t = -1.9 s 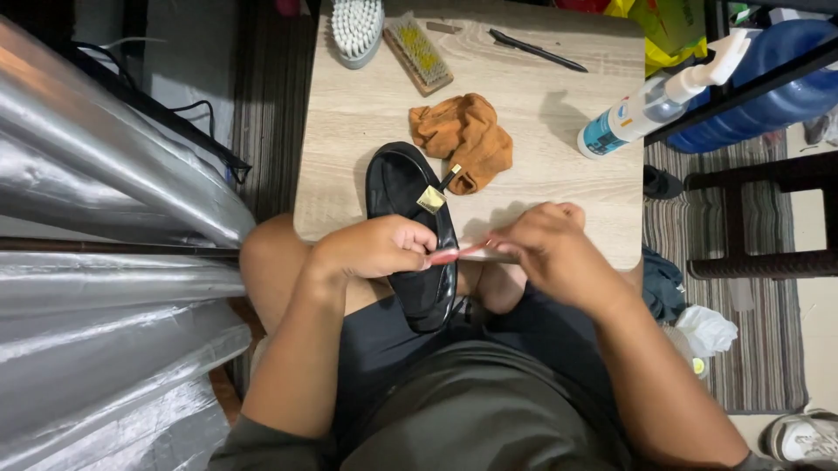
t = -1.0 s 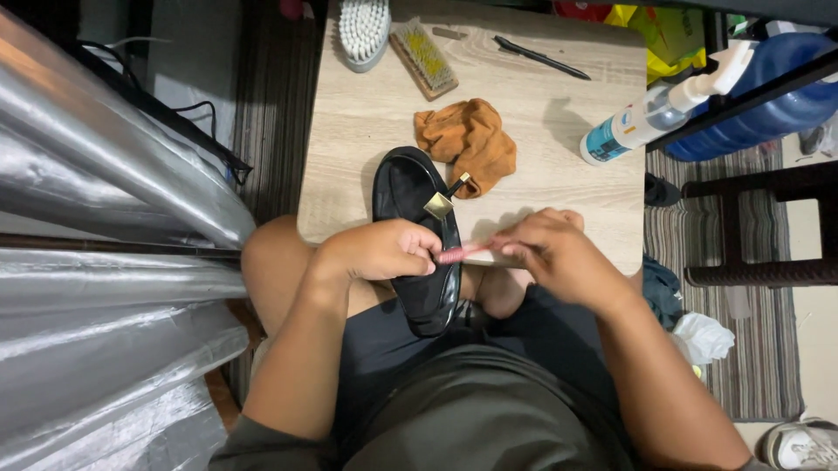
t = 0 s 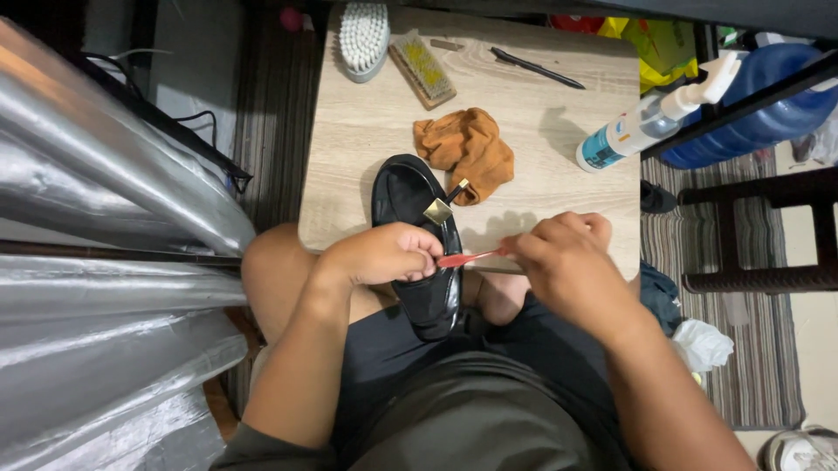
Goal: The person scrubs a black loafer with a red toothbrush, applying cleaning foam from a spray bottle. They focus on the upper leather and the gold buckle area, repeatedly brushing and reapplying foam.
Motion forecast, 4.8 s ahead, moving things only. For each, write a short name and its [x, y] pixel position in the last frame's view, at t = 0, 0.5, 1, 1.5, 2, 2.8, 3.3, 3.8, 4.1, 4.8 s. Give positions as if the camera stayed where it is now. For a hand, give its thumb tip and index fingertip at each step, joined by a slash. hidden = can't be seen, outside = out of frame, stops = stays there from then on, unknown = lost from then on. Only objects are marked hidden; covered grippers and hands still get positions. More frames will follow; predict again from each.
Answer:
black loafer with gold buckle: [418, 245] [418, 224] [422, 229] [422, 227] [423, 227] [394, 205] [395, 210] [398, 211] [400, 210] [406, 209]
red toothbrush: [499, 253] [501, 240] [506, 246] [502, 251] [525, 236] [525, 219] [539, 232] [546, 229] [548, 232] [560, 239]
left hand: [426, 265]/[443, 269] [439, 229]/[448, 214] [440, 212]/[445, 210] [437, 213]/[448, 211] [440, 218]/[451, 214] [401, 206]/[397, 187] [398, 206]/[397, 190] [401, 207]/[402, 192] [402, 207]/[401, 192] [410, 207]/[410, 195]
right hand: [514, 260]/[506, 255] [518, 248]/[511, 242] [520, 254]/[507, 247] [506, 257]/[503, 253] [529, 243]/[524, 237] [537, 244]/[518, 219] [564, 243]/[543, 231] [560, 240]/[548, 241] [560, 235]/[559, 233] [645, 113]/[704, 69]

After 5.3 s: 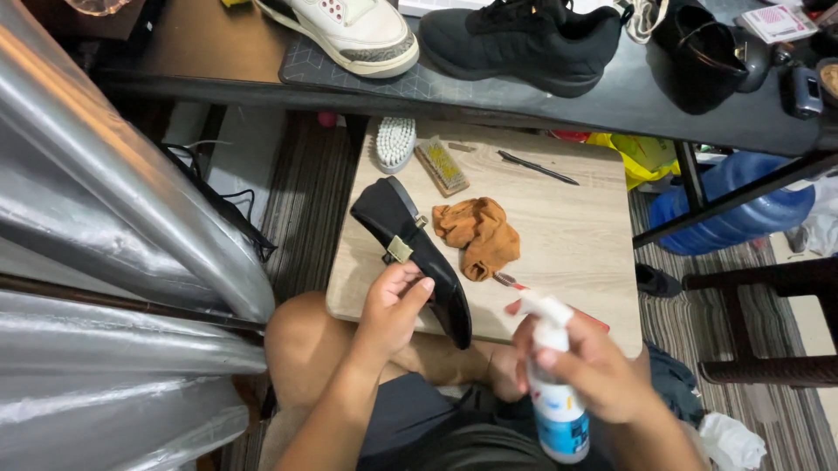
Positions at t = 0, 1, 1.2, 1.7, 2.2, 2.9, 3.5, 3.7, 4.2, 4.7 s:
black loafer with gold buckle: [415, 256] [417, 266] [420, 269] [422, 274] [419, 277] [414, 278] [415, 276] [414, 274] [417, 277] [423, 280]
red toothbrush: [543, 298] [543, 298] [543, 298] [543, 298] [543, 298] [543, 298] [554, 305] [553, 306] [552, 303] [526, 299]
spray bottle with teal label: [555, 389] [516, 393] [513, 391] [514, 387] [620, 277] [632, 266] [626, 255] stops
right hand: [538, 357]/[512, 313] [485, 350]/[471, 321] [480, 346]/[467, 323] [482, 343]/[470, 308] [624, 254]/[656, 217] [618, 258]/[661, 237] [541, 314]/[549, 283] [541, 312]/[535, 293] [547, 307]/[543, 291] [523, 307]/[516, 293]

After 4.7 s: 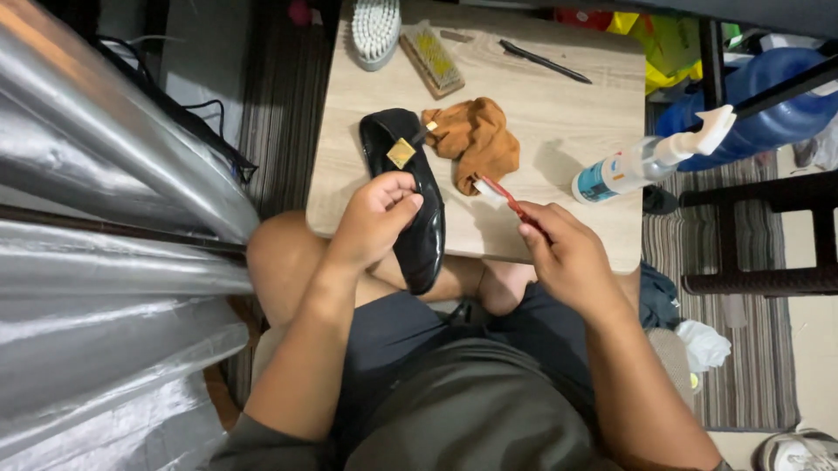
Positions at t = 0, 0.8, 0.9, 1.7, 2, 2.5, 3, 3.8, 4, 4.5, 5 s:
black loafer with gold buckle: [409, 195] [412, 200] [412, 200] [413, 194] [419, 194] [434, 197] [436, 195] [433, 200] [429, 205] [425, 210] [431, 213]
red toothbrush: [522, 213] [467, 226] [481, 209] [459, 216] [489, 201] [488, 201] [484, 236] [492, 236] [498, 235] [488, 237] [493, 232]
left hand: [418, 194]/[424, 184] [409, 209]/[428, 200] [409, 209]/[427, 199] [410, 193]/[426, 187] [416, 181]/[431, 194] [418, 173]/[433, 192] [435, 165]/[427, 198] [435, 167]/[440, 197] [441, 178]/[441, 211] [453, 194]/[438, 235] [445, 185]/[465, 219]
right hand: [519, 223]/[511, 207] [486, 229]/[459, 223] [500, 215]/[472, 208] [470, 213]/[464, 210] [493, 194]/[496, 206] [485, 197]/[492, 202] [475, 231]/[487, 226] [489, 229]/[495, 233] [497, 226]/[503, 229] [481, 233]/[483, 225] [484, 231]/[498, 222]

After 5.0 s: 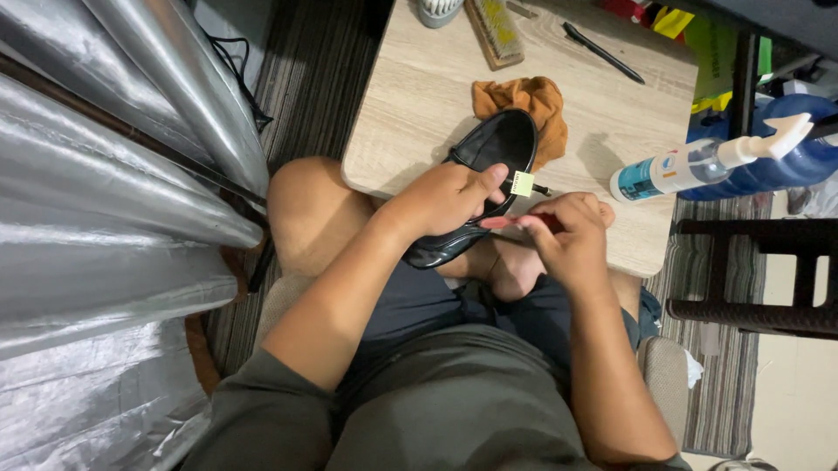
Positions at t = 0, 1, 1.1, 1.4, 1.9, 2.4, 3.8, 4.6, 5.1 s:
black loafer with gold buckle: [475, 191] [479, 193] [479, 193] [479, 192] [481, 192] [478, 189] [440, 159] stops
red toothbrush: [536, 221] [548, 217] [557, 216] [555, 214] [550, 217] [544, 223] [553, 199] [491, 209] [503, 201]
left hand: [500, 163]/[506, 204] [505, 164]/[496, 219] [504, 163]/[498, 215] [503, 164]/[497, 219] [505, 163]/[499, 214] [500, 163]/[491, 206] [442, 136]/[462, 120] [451, 147]/[469, 151] [453, 148]/[470, 155]
right hand: [518, 221]/[533, 215] [527, 217]/[546, 212] [537, 213]/[555, 210] [535, 213]/[555, 209] [534, 214]/[552, 209] [527, 222]/[547, 217] [543, 190]/[542, 209] [482, 186]/[496, 209] [495, 176]/[508, 202]

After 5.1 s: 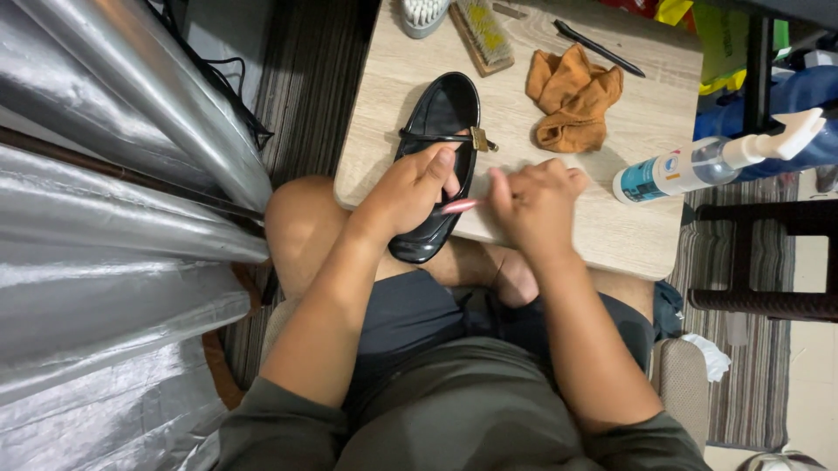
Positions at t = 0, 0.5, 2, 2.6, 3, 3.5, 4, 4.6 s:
red toothbrush: [500, 199] [496, 198] [501, 195] [519, 190] [507, 198] [511, 196] [510, 206] [509, 209]
left hand: [443, 150]/[464, 154] [445, 152]/[463, 154] [447, 153]/[464, 153] [451, 152]/[468, 153] [451, 151]/[469, 151] [446, 147]/[466, 149] [417, 136]/[457, 138] [426, 139]/[463, 142]
right hand: [491, 174]/[506, 200] [483, 178]/[497, 202] [491, 172]/[503, 199] [511, 167]/[525, 196] [497, 174]/[512, 204] [506, 172]/[512, 203] [507, 184]/[515, 214] [496, 214]/[504, 216]

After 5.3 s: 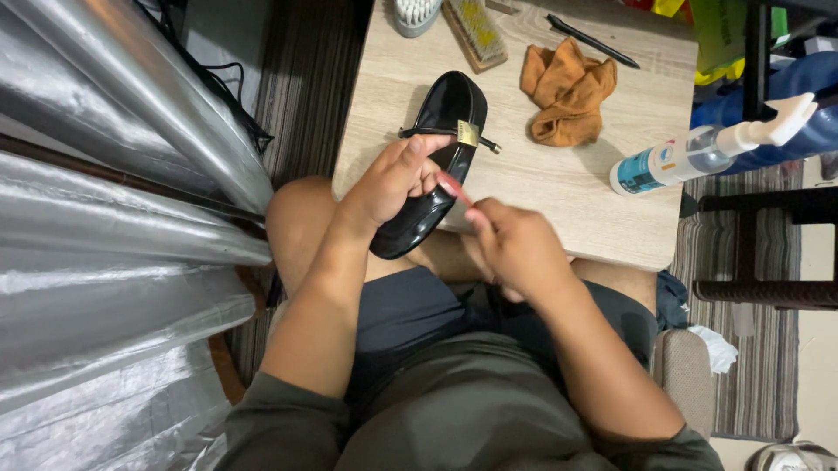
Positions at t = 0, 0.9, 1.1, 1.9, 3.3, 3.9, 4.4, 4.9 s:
red toothbrush: [481, 216] [502, 204] [488, 222] [484, 217] [483, 206] [488, 209] [487, 211] [478, 220]
left hand: [418, 136]/[453, 137] [411, 132]/[456, 137] [402, 129]/[450, 138] [400, 129]/[452, 138] [406, 129]/[454, 136] stops
right hand: [474, 217]/[472, 218] [493, 206]/[499, 208] [481, 224]/[485, 226] [475, 221]/[480, 227] [481, 216]/[475, 203] [482, 216]/[480, 205] [479, 218]/[475, 208] [473, 226]/[467, 216]

